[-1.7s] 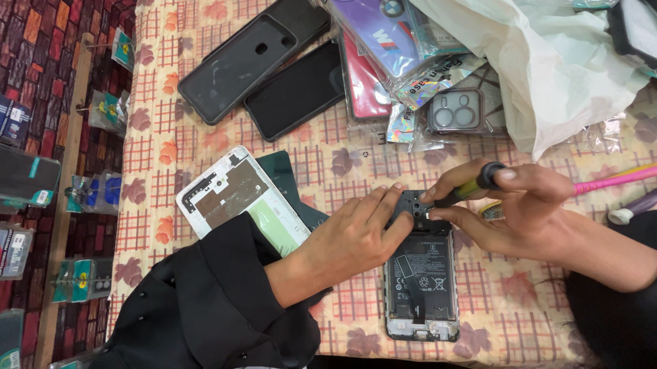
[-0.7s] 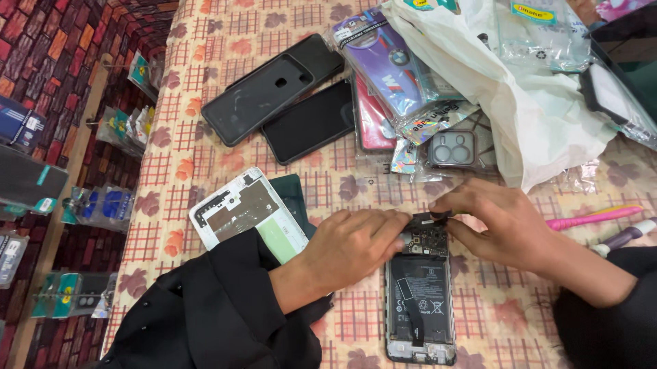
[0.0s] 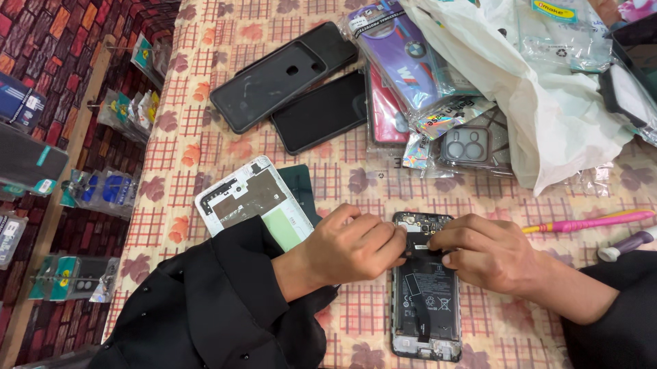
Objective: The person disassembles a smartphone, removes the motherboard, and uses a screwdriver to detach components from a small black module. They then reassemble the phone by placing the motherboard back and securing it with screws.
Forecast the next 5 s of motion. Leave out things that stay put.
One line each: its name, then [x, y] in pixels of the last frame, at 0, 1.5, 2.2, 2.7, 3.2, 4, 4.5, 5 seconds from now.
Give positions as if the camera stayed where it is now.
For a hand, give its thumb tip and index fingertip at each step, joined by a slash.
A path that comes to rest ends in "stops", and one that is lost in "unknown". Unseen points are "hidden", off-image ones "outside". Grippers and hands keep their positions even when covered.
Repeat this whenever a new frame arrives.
green and black screwdriver: hidden [486, 189] [404, 199] [408, 186] [410, 196] [438, 213] [418, 212] [417, 209]
small black motherboard cover plate: [419, 244] [368, 217] [368, 224] [376, 229] [378, 235] [374, 247] stops
left hand: [403, 249]/[397, 229] [354, 215]/[350, 205] [354, 222]/[340, 218] [361, 218]/[355, 208] [361, 224]/[357, 214] [364, 249]/[371, 259] [366, 248]/[368, 255] [369, 251]/[364, 250]
right hand: [445, 257]/[452, 252] [474, 220]/[502, 165] [382, 222]/[426, 188] [390, 214]/[425, 167] [390, 226]/[435, 176] [423, 253]/[447, 203] [408, 238]/[450, 188] [400, 233]/[448, 182]

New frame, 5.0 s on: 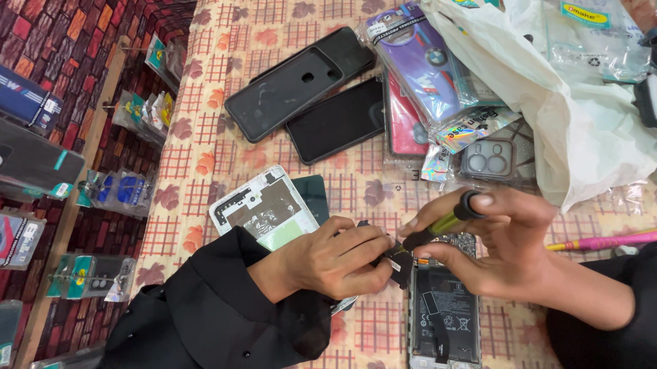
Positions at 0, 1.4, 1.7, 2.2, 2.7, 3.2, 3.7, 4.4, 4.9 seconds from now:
green and black screwdriver: [439, 225] [444, 224] [433, 228] [450, 227] [459, 232] [446, 230] [450, 223] [439, 216] [441, 195]
left hand: [385, 264]/[381, 263] [379, 258]/[386, 250] [382, 262]/[386, 255] [384, 261]/[378, 259] [378, 261]/[378, 256] [380, 255]/[379, 250] [380, 254]/[382, 246] stops
right hand: [420, 249]/[475, 201] [423, 247]/[484, 203] [416, 250]/[471, 214] [427, 251]/[485, 199] [435, 259]/[470, 215] [429, 251]/[485, 214] [432, 248]/[488, 205] [420, 242]/[476, 191] [422, 229]/[481, 158]

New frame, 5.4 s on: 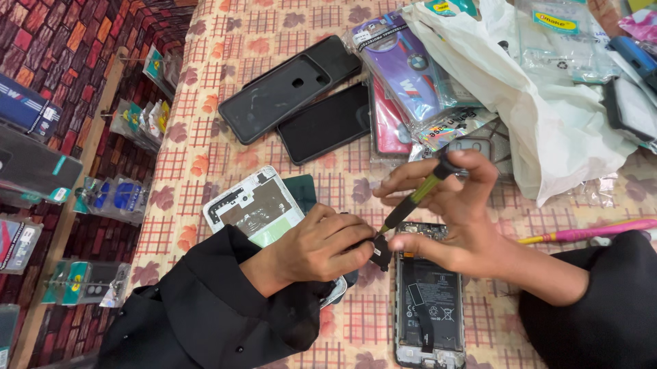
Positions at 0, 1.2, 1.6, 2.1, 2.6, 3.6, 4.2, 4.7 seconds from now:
green and black screwdriver: [419, 195] [435, 235] [428, 231] [432, 229] [414, 232] [415, 212] [415, 216] [428, 197]
small black motherboard cover plate: [376, 250] [371, 266] [372, 266] [374, 265] [380, 267] [372, 270] [366, 267] [349, 204]
left hand: [366, 246]/[366, 245] [366, 263]/[361, 266] [367, 268]/[357, 262] [372, 266]/[372, 245] [373, 266]/[368, 249] [361, 260]/[358, 274] [360, 260]/[353, 276] [350, 210]/[348, 192]
right hand: [399, 231]/[416, 181] [409, 271]/[404, 226] [409, 268]/[426, 220] [409, 250]/[445, 208] [389, 263]/[429, 210] [405, 242]/[439, 178] [403, 247]/[428, 186] [426, 212]/[427, 162]

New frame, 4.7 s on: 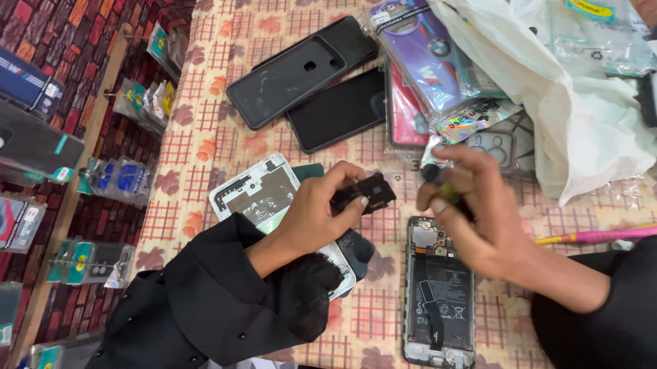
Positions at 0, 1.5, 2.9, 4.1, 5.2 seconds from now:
green and black screwdriver: [449, 192] [476, 231] [472, 235] [449, 227] [446, 220]
small black motherboard cover plate: [363, 195] [382, 266] [386, 267] [386, 262] [389, 255]
left hand: [365, 202]/[362, 182] [379, 258]/[393, 277] [383, 263]/[396, 278] [379, 264]/[391, 272] [385, 257]/[395, 260]
right hand: [445, 207]/[450, 154] [432, 256]/[518, 208] [477, 244]/[434, 245] [434, 265]/[433, 225] [424, 247]/[476, 194]

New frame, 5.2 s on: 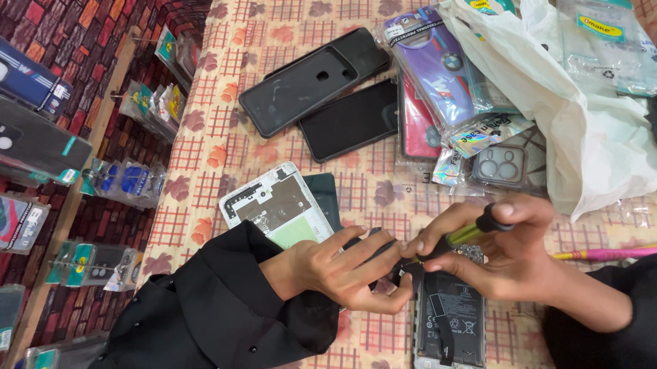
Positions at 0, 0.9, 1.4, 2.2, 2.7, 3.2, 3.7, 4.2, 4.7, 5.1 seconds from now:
green and black screwdriver: [458, 236] [458, 211] [456, 219] [473, 207] [459, 205] [498, 194] [486, 197] [478, 181] [471, 224] [466, 236]
small black motherboard cover plate: [398, 269] [396, 253] [395, 253] [397, 233] [393, 232] [380, 224] [368, 218] [382, 248] [383, 265] [384, 265]
left hand: [394, 271]/[404, 274] [396, 257]/[401, 262] [392, 255]/[397, 259] [383, 243]/[382, 228] [381, 243]/[377, 232] [382, 234]/[377, 214] [367, 223]/[373, 207] [389, 259]/[398, 252] [394, 282]/[398, 287] [396, 282]/[398, 288]
right hand: [433, 261]/[490, 212] [434, 245]/[494, 181] [431, 254]/[490, 200] [447, 230]/[527, 180] [438, 231]/[499, 179] [463, 212]/[568, 174] [459, 215]/[545, 176] [452, 213]/[532, 142] [449, 254]/[522, 184] [443, 262]/[520, 206]

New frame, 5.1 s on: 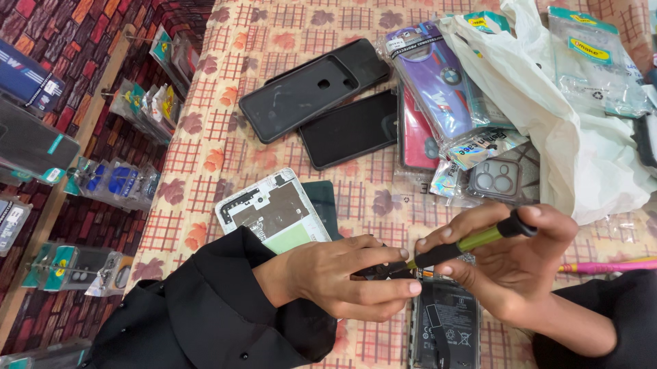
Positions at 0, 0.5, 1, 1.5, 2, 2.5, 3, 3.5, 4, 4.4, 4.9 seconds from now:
green and black screwdriver: [467, 243] [455, 248] [448, 258] [446, 258] [449, 246] [444, 247] [465, 226] [466, 203] [441, 184] [440, 185] [437, 197]
small black motherboard cover plate: [384, 271] [391, 280] [392, 279] [393, 271] [394, 269] [396, 270] [384, 230] [385, 210] [368, 194] [380, 210] [382, 210]
left hand: [395, 288]/[398, 294] [394, 292]/[400, 300] [396, 293]/[402, 299] [395, 288]/[402, 295] [397, 287]/[400, 294] [400, 288]/[403, 284] [385, 256]/[378, 257] [373, 228]/[372, 227] [352, 210]/[372, 195] [375, 229]/[393, 184] [376, 229]/[380, 171]
right hand: [442, 268]/[520, 214] [441, 273]/[485, 226] [433, 288]/[482, 245] [430, 287]/[484, 247] [421, 269]/[482, 219] [426, 266]/[481, 222] [449, 238]/[506, 211] [449, 210]/[497, 195] [425, 215]/[462, 166] [425, 211]/[463, 162] [424, 215]/[455, 179]

